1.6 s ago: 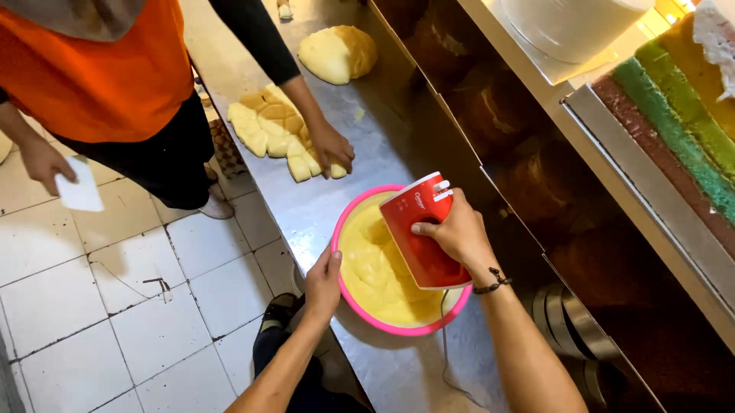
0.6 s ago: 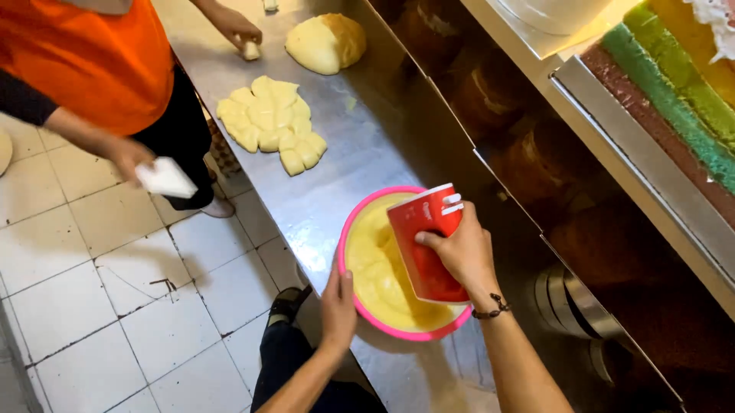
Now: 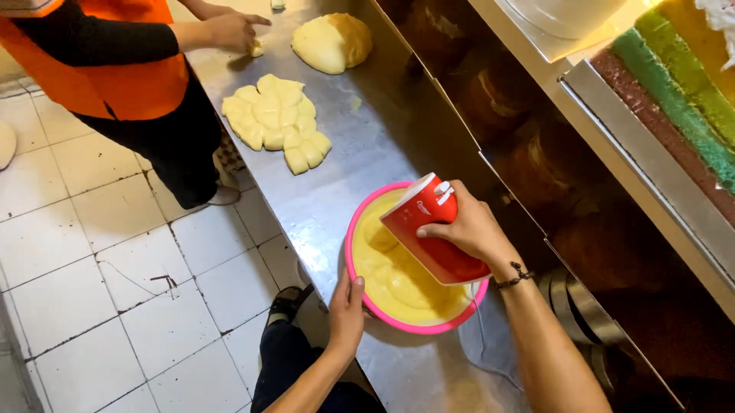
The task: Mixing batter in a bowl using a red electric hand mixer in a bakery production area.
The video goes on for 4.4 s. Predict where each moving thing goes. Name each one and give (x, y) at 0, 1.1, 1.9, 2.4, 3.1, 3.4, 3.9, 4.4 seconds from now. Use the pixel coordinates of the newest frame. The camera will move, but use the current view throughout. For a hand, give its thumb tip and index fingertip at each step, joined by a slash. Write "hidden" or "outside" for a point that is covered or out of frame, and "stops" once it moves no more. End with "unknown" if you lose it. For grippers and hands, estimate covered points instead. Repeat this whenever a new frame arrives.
red electric hand mixer: (435, 231) (428, 233) (468, 248) (435, 255) (429, 245) stops
pink mixing bowl of batter: (416, 257) (417, 259) (405, 260) (409, 271) (418, 270) (419, 266) stops
left hand: (359, 281)/(355, 264) (356, 229)/(358, 219) (360, 205)/(354, 200) (371, 209)/(370, 212) (365, 211)/(365, 215) (368, 207)/(368, 211) stops
right hand: (426, 236)/(439, 196) (412, 240)/(428, 196) (458, 264)/(464, 214) (419, 254)/(447, 219) (429, 265)/(421, 213) (429, 274)/(416, 224) (429, 273)/(420, 218) (426, 271)/(419, 216)

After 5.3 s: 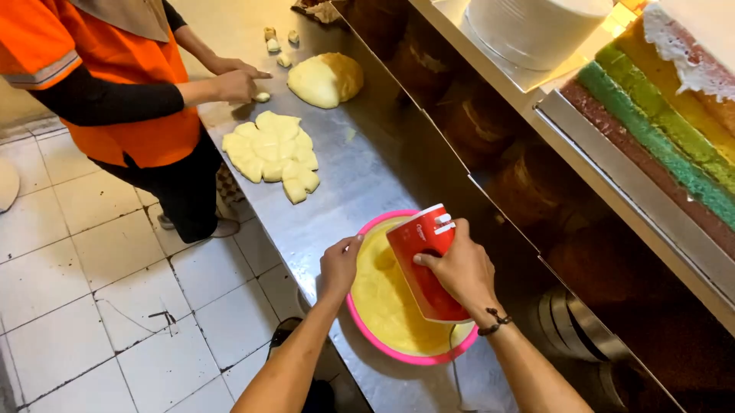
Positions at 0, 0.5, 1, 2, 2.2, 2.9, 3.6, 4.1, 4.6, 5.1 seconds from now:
red electric hand mixer: (432, 264) (420, 260) (421, 266) (432, 264) (429, 267) (434, 266) (432, 270) (412, 261) (415, 260) (420, 262)
pink mixing bowl of batter: (415, 287) (418, 290) (417, 290) (420, 288) (420, 291) (419, 288) (426, 295) (411, 271) (414, 277) (417, 278)
left hand: (360, 237)/(361, 242) (360, 236)/(361, 240) (361, 235)/(360, 240) (364, 237)/(363, 241) (362, 237)/(361, 241) (365, 236)/(364, 240) (366, 239)/(368, 242) (370, 231)/(370, 238) (378, 235)/(376, 244) (373, 238)/(376, 249)
right hand: (419, 259)/(447, 234) (418, 277)/(421, 230) (414, 287)/(417, 235) (418, 270)/(435, 229) (420, 282)/(427, 235) (418, 279)/(436, 232) (428, 286)/(428, 230) (424, 289)/(421, 230) (423, 284)/(427, 228) (421, 281)/(433, 239)

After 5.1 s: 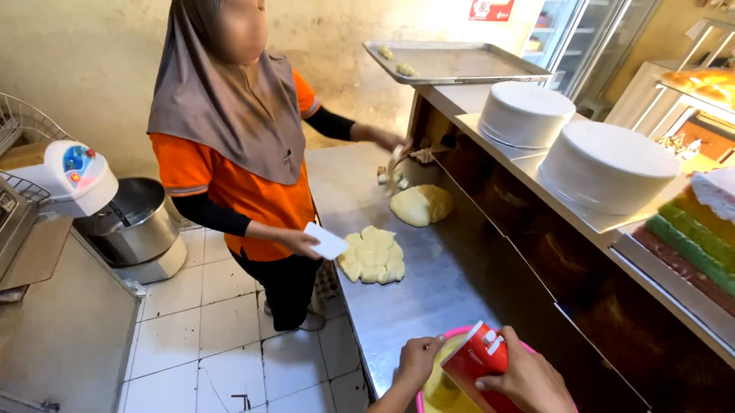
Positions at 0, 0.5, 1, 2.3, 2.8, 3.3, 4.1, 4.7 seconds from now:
pink mixing bowl of batter: (483, 392) (499, 403) (494, 400) (471, 348) (474, 352) (481, 356) (478, 383) (481, 392)
right hand: (485, 390)/(499, 346) (481, 369)/(515, 350) (487, 379)/(496, 338) unknown

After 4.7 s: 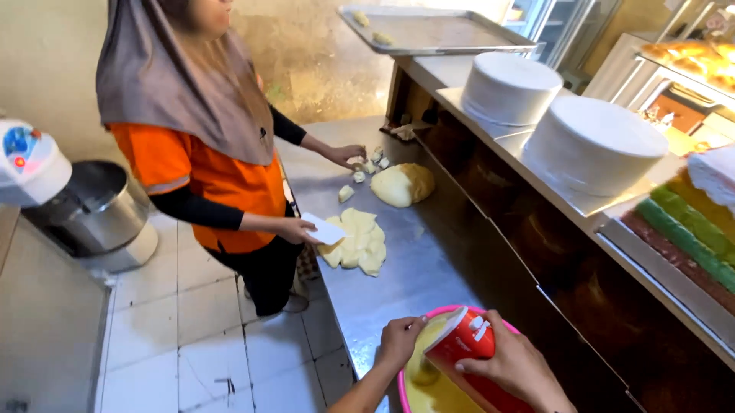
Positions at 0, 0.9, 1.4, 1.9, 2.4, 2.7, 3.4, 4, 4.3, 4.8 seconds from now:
red electric hand mixer: (472, 357) (472, 349) (473, 332) (485, 351) (485, 349) (486, 352) (487, 346) (475, 340) (464, 339) (487, 364)
pink mixing bowl of batter: (469, 376) (468, 367) (457, 351) (472, 369) (471, 372) (474, 366) (485, 377) (467, 364) (461, 353) (485, 391)
left hand: (422, 320)/(421, 325) (406, 344)/(406, 347) (411, 324)/(412, 332) (443, 317)/(430, 337) (414, 353)/(413, 367) (429, 412)/(436, 409) (397, 329)/(399, 326) (425, 311)/(427, 316) (435, 299)/(436, 302) (410, 362)/(408, 369)
right hand: (462, 369)/(480, 326) (463, 355)/(490, 325) (470, 347)/(493, 313) (494, 380)/(496, 322) (479, 354)/(509, 328) (471, 343)/(500, 320) (464, 337)/(496, 308) (455, 347)/(476, 309) (461, 357)/(471, 308) (465, 341)/(501, 318)

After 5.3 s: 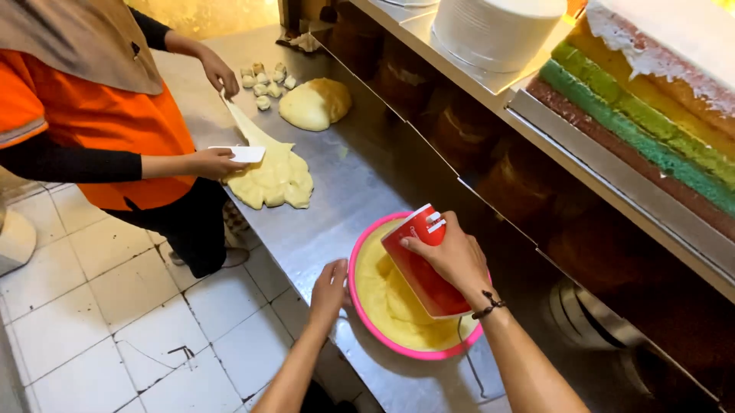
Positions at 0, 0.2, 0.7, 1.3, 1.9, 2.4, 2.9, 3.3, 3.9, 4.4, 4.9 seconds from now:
red electric hand mixer: (427, 262) (428, 258) (422, 255) (420, 256) (422, 251) (437, 260) (396, 264) (409, 251) (434, 257) (408, 270) (414, 260)
pink mixing bowl of batter: (419, 285) (417, 285) (414, 277) (414, 279) (413, 277) (368, 268) (390, 282) (388, 274) (380, 271) (392, 277) (392, 283)
left hand: (345, 266)/(348, 265) (355, 262)/(351, 265) (343, 278)/(354, 284) (354, 289)/(356, 295) (406, 339)/(400, 337) (310, 258)/(313, 253) (370, 341)/(369, 337) (359, 337)/(353, 326) (332, 258)/(330, 258) (344, 292)/(339, 276) (349, 305)/(337, 280)
right hand: (406, 243)/(435, 227) (406, 238)/(435, 225) (404, 237)/(431, 224) (398, 237)/(429, 225) (399, 230)/(433, 220) (412, 253)/(434, 229) (381, 254)/(400, 236) (394, 231)/(421, 227) (409, 252)/(432, 234) (387, 262)/(410, 246) (398, 258)/(414, 236)

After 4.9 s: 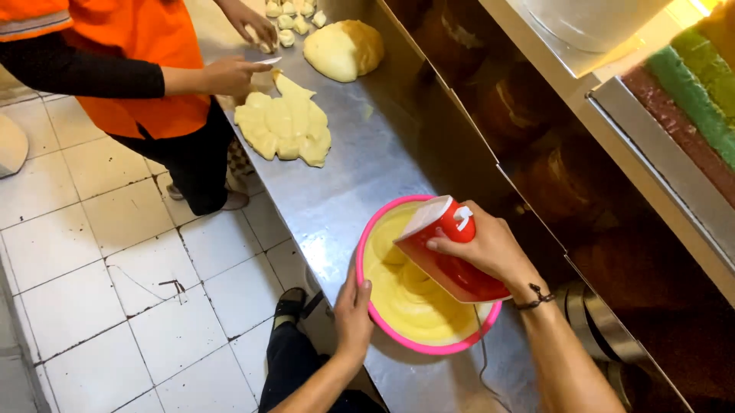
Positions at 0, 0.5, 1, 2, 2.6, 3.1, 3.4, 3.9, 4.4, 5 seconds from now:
red electric hand mixer: (449, 250) (446, 250) (447, 258) (439, 239) (433, 240) (433, 242) (431, 241) (427, 240) stops
pink mixing bowl of batter: (428, 274) (428, 274) (430, 276) (428, 267) (425, 254) (426, 256) (424, 259) (430, 259) stops
left hand: (367, 283)/(355, 254) (375, 220)/(373, 218) (367, 228)/(365, 226) (362, 233)/(359, 222) (373, 217)/(379, 211) (367, 225)/(370, 219) stops
right hand: (433, 246)/(452, 223) (430, 265)/(437, 215) (425, 260)/(443, 219) (423, 246)/(434, 210) (413, 243)/(433, 208) (411, 239)/(436, 209) (412, 240)/(435, 208) (409, 248)/(427, 207) stops

